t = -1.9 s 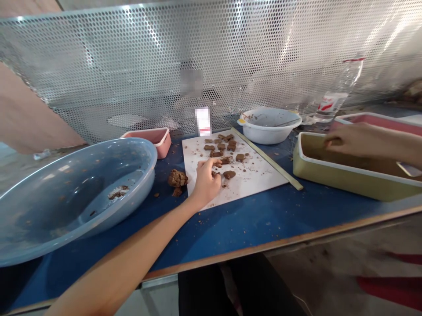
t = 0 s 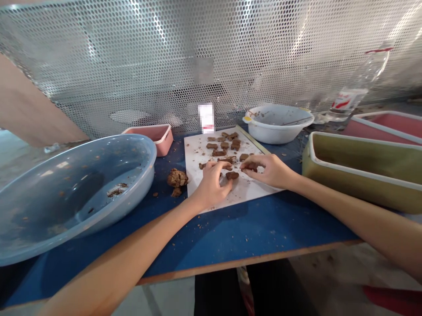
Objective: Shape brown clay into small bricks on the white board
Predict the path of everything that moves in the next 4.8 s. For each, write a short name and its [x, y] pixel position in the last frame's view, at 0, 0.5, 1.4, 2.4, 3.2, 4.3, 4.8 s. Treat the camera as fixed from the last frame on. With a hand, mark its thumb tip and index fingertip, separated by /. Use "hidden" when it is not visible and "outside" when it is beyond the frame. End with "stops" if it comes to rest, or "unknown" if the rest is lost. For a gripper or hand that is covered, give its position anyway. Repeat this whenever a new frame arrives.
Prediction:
small lump of brown clay: [251, 166] [250, 178] hidden hidden hidden hidden [252, 172]
left hand: [230, 181]/[234, 168] [228, 183]/[234, 168] [226, 185]/[236, 168] [223, 184]/[235, 167] [223, 184]/[235, 167] [223, 184]/[235, 168] [239, 185]/[238, 165]
right hand: [243, 172]/[241, 169] [245, 180]/[244, 182] [243, 181]/[247, 186] [242, 179]/[246, 182] [240, 184]/[241, 181] [241, 181]/[239, 178] [247, 175]/[237, 169]

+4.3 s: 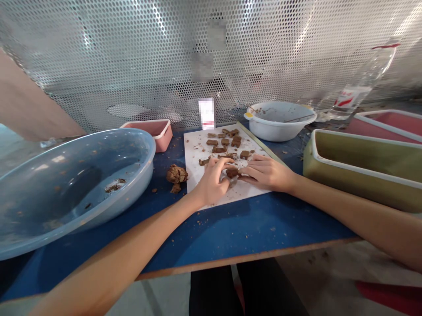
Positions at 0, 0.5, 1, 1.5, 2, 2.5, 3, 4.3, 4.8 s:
left hand: [223, 181]/[235, 165] [239, 182]/[238, 162] [242, 177]/[239, 160] stops
right hand: [241, 178]/[239, 175] [247, 172]/[237, 165] [250, 169]/[241, 167] [248, 175]/[238, 174] [246, 176]/[239, 176] [246, 175]/[241, 176] [246, 175]/[241, 176] [247, 174]/[242, 175] [244, 167]/[264, 181]

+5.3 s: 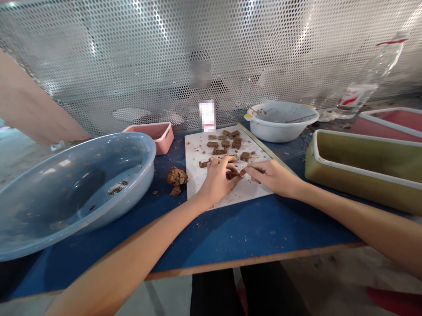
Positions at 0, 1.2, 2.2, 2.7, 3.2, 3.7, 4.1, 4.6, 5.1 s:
left hand: [241, 177]/[238, 162] [239, 177]/[238, 162] [239, 178]/[237, 161] [236, 177]/[236, 161] [235, 178]/[236, 160] [235, 178]/[237, 161] [237, 178]/[237, 161] [229, 178]/[237, 162] [225, 178]/[234, 163]
right hand: [243, 168]/[260, 180] [246, 174]/[243, 175] [242, 175]/[241, 176] [241, 176]/[240, 176] [243, 175]/[240, 179] [243, 175]/[240, 178] [243, 175]/[238, 176] [244, 173]/[240, 170] [245, 172]/[240, 168]

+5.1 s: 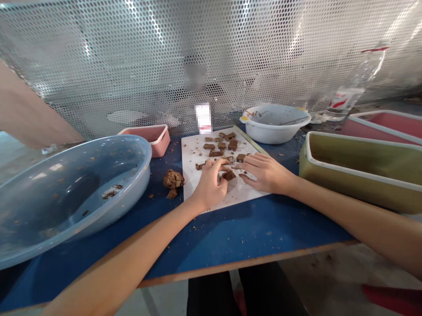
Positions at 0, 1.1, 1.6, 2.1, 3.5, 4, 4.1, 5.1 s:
left hand: [221, 180]/[230, 165] [211, 177]/[221, 165] [214, 179]/[225, 166] [216, 178]/[225, 165] [219, 181]/[231, 169] stops
right hand: [241, 174]/[236, 170] [238, 184]/[231, 173] [237, 178]/[236, 172] [238, 175]/[244, 179] [234, 178]/[239, 185] stops

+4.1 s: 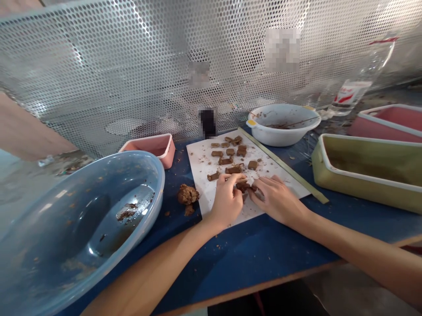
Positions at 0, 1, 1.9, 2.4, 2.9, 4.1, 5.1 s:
left hand: [233, 192]/[246, 180] [233, 192]/[245, 179] [234, 192]/[245, 180] [234, 192]/[245, 181] [234, 192]/[245, 182] [232, 192]/[243, 178] [228, 191]/[236, 176]
right hand: [251, 189]/[256, 195] [250, 189]/[254, 194] [250, 190]/[255, 195] [252, 190]/[256, 194] [253, 191]/[256, 196] [255, 187]/[258, 191] [255, 192]/[249, 181]

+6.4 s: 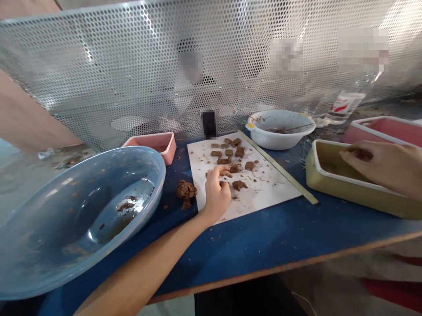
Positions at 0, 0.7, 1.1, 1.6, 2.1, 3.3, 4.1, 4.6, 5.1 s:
small lump of brown clay: [363, 154] [262, 154] [267, 159] [277, 153] hidden hidden hidden hidden hidden
left hand: [222, 184]/[230, 171] [214, 174]/[224, 167] [219, 185]/[222, 182] [222, 184]/[222, 181] [237, 177]/[237, 181] [241, 193]/[233, 184] [240, 191]/[237, 188] [240, 192]/[235, 188] [244, 193]/[243, 193]
right hand: [332, 150]/[349, 156] [257, 155]/[252, 154] [261, 159]/[255, 155] [269, 151]/[264, 146] [247, 189]/[240, 172] [251, 190]/[243, 181] [249, 186]/[241, 180] [252, 185]/[240, 181] [252, 185]/[247, 183]

